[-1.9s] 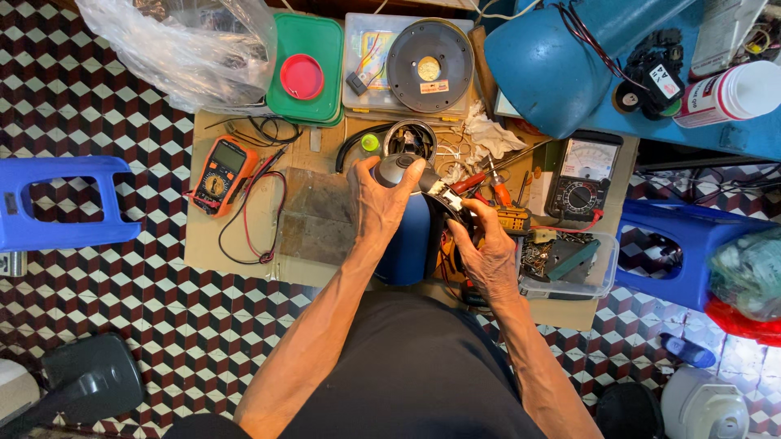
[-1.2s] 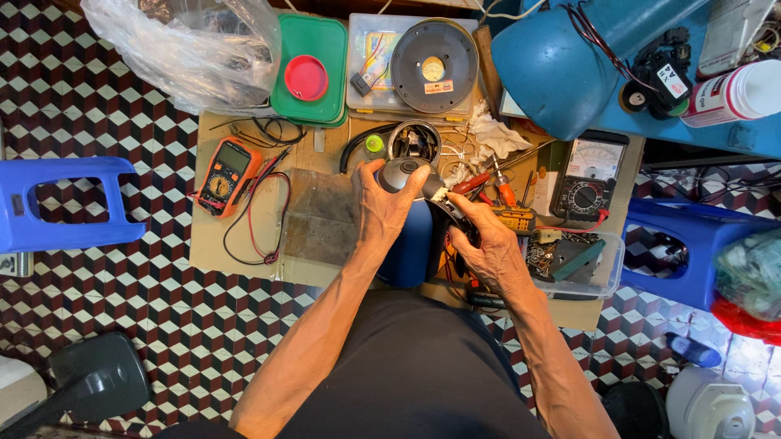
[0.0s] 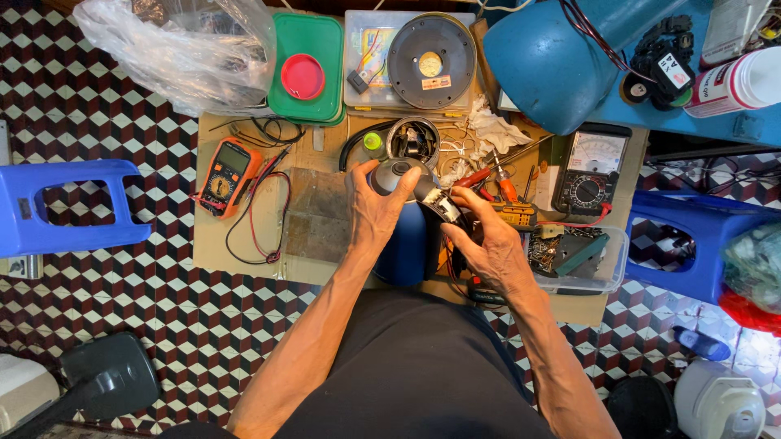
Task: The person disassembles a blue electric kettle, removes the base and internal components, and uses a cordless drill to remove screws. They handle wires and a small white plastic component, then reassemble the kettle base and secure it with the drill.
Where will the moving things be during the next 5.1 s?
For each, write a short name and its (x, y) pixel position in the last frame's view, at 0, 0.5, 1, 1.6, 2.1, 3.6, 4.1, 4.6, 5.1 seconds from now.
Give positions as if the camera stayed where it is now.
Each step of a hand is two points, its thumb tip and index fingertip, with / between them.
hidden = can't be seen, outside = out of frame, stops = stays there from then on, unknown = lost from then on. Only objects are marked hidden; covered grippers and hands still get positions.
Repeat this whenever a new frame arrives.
blue electric kettle: (408, 222) (398, 229) (404, 251) (369, 252) (335, 244) (323, 235) (326, 234) (325, 235) (320, 227)
yellow and black cordless drill: (514, 219) (514, 219) (514, 219) (507, 230) (506, 230) (518, 291) (518, 286) (506, 276) (503, 256)
small white plastic switch: (438, 200) (431, 209) (413, 249) (401, 255) (385, 239) (382, 234) (380, 234) (381, 232) (377, 227)
left hand: (417, 177)/(373, 164) (404, 182)/(366, 166) (400, 256)/(399, 212) (393, 277)/(397, 239) (378, 254)/(385, 222) (390, 245)/(364, 221) (395, 242)/(360, 219) (395, 239)/(362, 217) (380, 244)/(362, 215)
right hand: (446, 231)/(459, 189) (466, 243)/(465, 232) (447, 273)/(450, 257) (493, 248)/(522, 236) (493, 250)/(523, 240) (492, 308)/(494, 303) (490, 305)/(490, 299) (482, 299)/(482, 260) (471, 280)/(473, 263)

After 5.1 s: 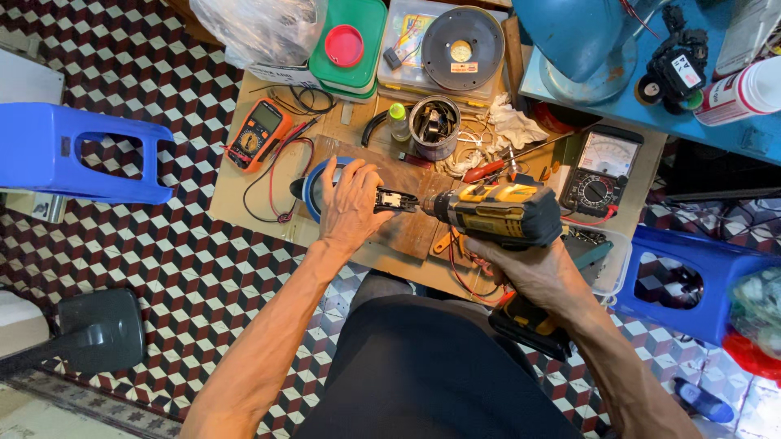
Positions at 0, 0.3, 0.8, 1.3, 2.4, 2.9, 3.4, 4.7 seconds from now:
yellow and black cordless drill: (504, 219) (511, 222) (500, 221) (506, 220) (522, 231) (552, 238) (580, 273) (587, 246)
left hand: (389, 217)/(378, 183) (396, 214)/(382, 180) (397, 213)/(388, 187) (401, 209)/(385, 186) (399, 210)/(392, 183) (402, 205)/(402, 196) (394, 197)/(392, 197) (456, 238)/(451, 241)
right hand: (470, 245)/(474, 234) (477, 248)/(478, 236) (468, 252)/(471, 216) (472, 251)/(473, 237) (487, 256)/(491, 255) (522, 255)/(523, 256) (562, 282)/(550, 280) (486, 256)/(487, 247)

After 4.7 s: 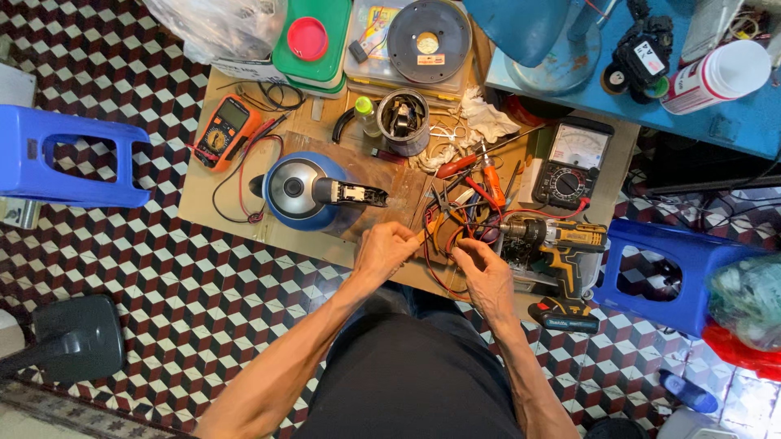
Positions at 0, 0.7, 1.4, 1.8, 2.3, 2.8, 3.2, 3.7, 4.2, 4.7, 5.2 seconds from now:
blue electric kettle: (305, 190) (305, 190) (304, 176) (296, 174) (293, 175) (290, 177) (291, 176) (302, 203) stops
small white plastic switch: (351, 193) (351, 193) (351, 193) (351, 193) (351, 193) (354, 181) (356, 182) (389, 177) (385, 168) (378, 176) (389, 179)
left hand: (425, 234)/(422, 237) (340, 228)/(336, 212) (334, 202)/(316, 163) (333, 194)/(311, 158) (329, 197)/(309, 160) (341, 184)/(331, 164) (358, 196)/(351, 169) (387, 187)/(382, 171) (366, 170)/(376, 150) (361, 175)/(365, 165) (377, 185)/(384, 155)
right hand: (457, 251)/(459, 242) (354, 191)/(354, 178) (350, 186)/(363, 176) (372, 182)/(374, 174) (384, 180)/(390, 174) (375, 181)/(374, 171) (379, 180)/(378, 179) (391, 200)/(396, 178) (390, 185)/(395, 175) (389, 192)/(396, 187) (395, 194)/(397, 189)

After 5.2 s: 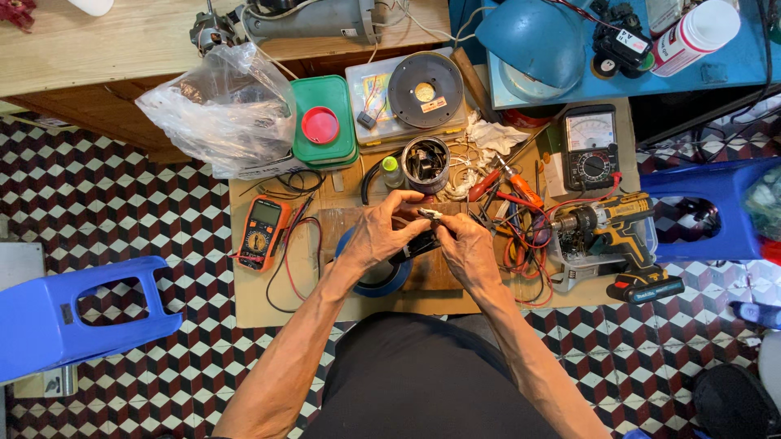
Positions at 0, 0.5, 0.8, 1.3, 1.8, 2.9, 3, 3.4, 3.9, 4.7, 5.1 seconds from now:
small white plastic switch: (430, 215) (432, 214) (424, 216) (423, 215) (422, 215) (425, 216) (425, 216) (424, 214) (441, 225) (429, 221) (429, 221)
left hand: (424, 224)/(419, 196) (416, 220)/(414, 209) (421, 224)/(411, 200) (416, 219)/(414, 197) (412, 221)/(414, 203) (416, 221)/(413, 211) (416, 221)/(414, 212) (413, 221)/(412, 200) (433, 239)/(427, 214) (490, 220)/(465, 194) (548, 198)/(540, 175)
right hand: (439, 226)/(437, 221) (440, 228)/(440, 226) (436, 228)/(438, 227) (433, 229)/(434, 206) (433, 229)/(438, 205) (433, 228)/(437, 207) (433, 228)/(438, 208) (432, 228)/(437, 210) (595, 157)/(592, 146) outside/(603, 3) (642, 10)/(639, 2)

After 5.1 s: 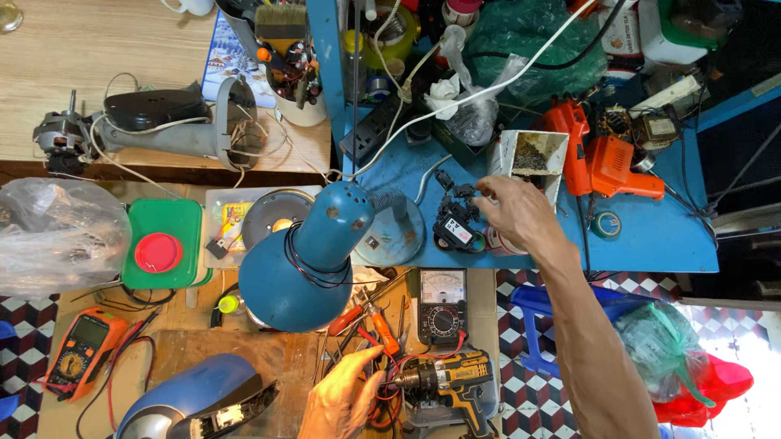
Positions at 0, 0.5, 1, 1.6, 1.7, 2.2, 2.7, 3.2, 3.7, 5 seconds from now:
black power adapter with white label: (458, 228) (471, 246) (574, 225) (581, 224) stops
small black switch with metal contacts: hidden hidden hidden hidden hidden (493, 193) (353, 324) (340, 329) (340, 331) (350, 338)
left hand: (379, 375)/(376, 346) (397, 391)/(396, 362) (403, 404)/(400, 373) (382, 402)/(382, 374) (377, 401)/(376, 372) (367, 388)/(366, 363) (341, 333)/(347, 311) (330, 338)/(336, 314) (332, 341)/(337, 320) (320, 338)/(342, 336)
right hand: (479, 202)/(483, 190) (466, 261)/(485, 222) (564, 233)/(591, 206) (480, 194)/(478, 183) (477, 197)/(480, 185) (484, 204)/(496, 189) (353, 341)/(363, 308) (342, 343)/(349, 312) (342, 347)/(349, 318) (365, 333)/(357, 328)

